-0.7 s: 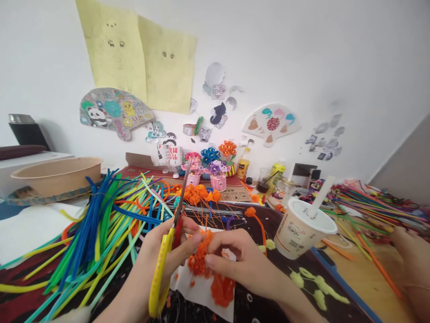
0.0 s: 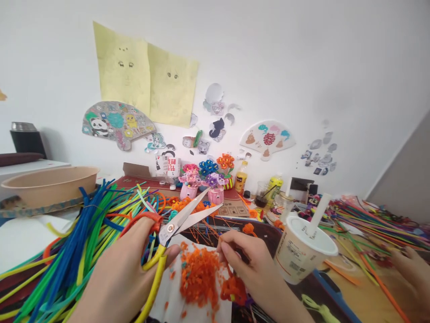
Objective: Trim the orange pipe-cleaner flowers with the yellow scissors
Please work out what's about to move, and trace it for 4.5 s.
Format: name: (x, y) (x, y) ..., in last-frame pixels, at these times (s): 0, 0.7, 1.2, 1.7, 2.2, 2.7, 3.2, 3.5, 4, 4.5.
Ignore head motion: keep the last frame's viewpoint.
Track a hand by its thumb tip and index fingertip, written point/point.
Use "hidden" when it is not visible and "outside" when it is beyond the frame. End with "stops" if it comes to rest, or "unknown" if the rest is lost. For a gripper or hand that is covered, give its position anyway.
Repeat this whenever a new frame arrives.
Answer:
yellow and red scissors: (165, 235) (165, 249) (165, 250) (166, 242) (176, 249) (181, 252) (185, 257) (189, 262) stops
orange pipe-cleaner flower: (234, 289) hidden hidden hidden (251, 286) (255, 243) (298, 247) (301, 252) (304, 255) (305, 257)
left hand: (177, 243)/(160, 241) (156, 253)/(151, 244) (156, 256)/(153, 246) (182, 245)/(172, 261) (197, 249)/(181, 268) (201, 249)/(186, 274) (196, 262)/(189, 261) (196, 272)/(190, 271) (197, 274)/(187, 276) (197, 274)/(187, 277)
right hand: (223, 244)/(221, 261) (239, 234)/(230, 242) (242, 232)/(239, 248) (229, 244)/(226, 258) (227, 239)/(213, 243) (217, 240)/(214, 246) (249, 224)/(248, 227) (251, 227)/(249, 226) stops

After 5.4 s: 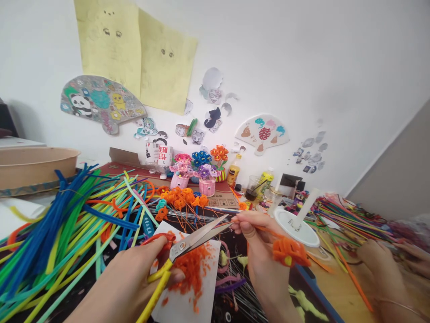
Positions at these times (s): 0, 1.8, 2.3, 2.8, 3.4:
yellow and red scissors: (174, 253) (174, 253) (165, 237) (166, 241) (169, 249)
orange pipe-cleaner flower: (289, 251) (290, 243) (267, 211) (261, 202) (270, 203)
left hand: (176, 268)/(167, 272) (177, 269)/(158, 285) (169, 250)/(162, 246) (167, 252)/(154, 257) (172, 264)/(160, 267)
right hand: (241, 219)/(240, 219) (243, 215)/(242, 215) (232, 214)/(231, 217) (231, 213)/(229, 223) (237, 216)/(234, 224)

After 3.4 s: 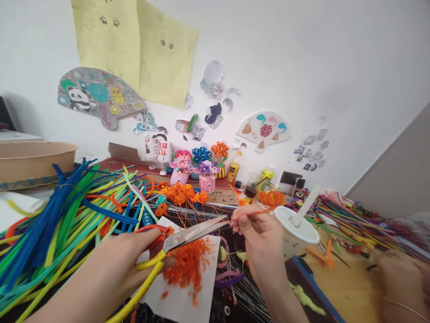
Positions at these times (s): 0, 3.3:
left hand: (171, 259)/(159, 262) (169, 259)/(155, 274)

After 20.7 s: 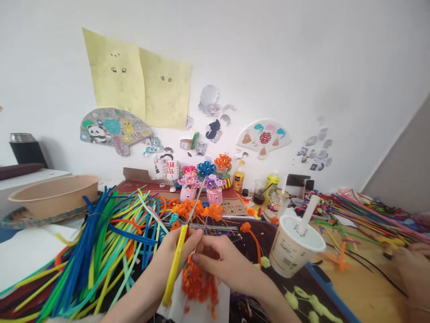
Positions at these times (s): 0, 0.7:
orange pipe-cleaner flower: (194, 276) (212, 217)
right hand: (191, 258)/(195, 273) (207, 235)/(203, 211)

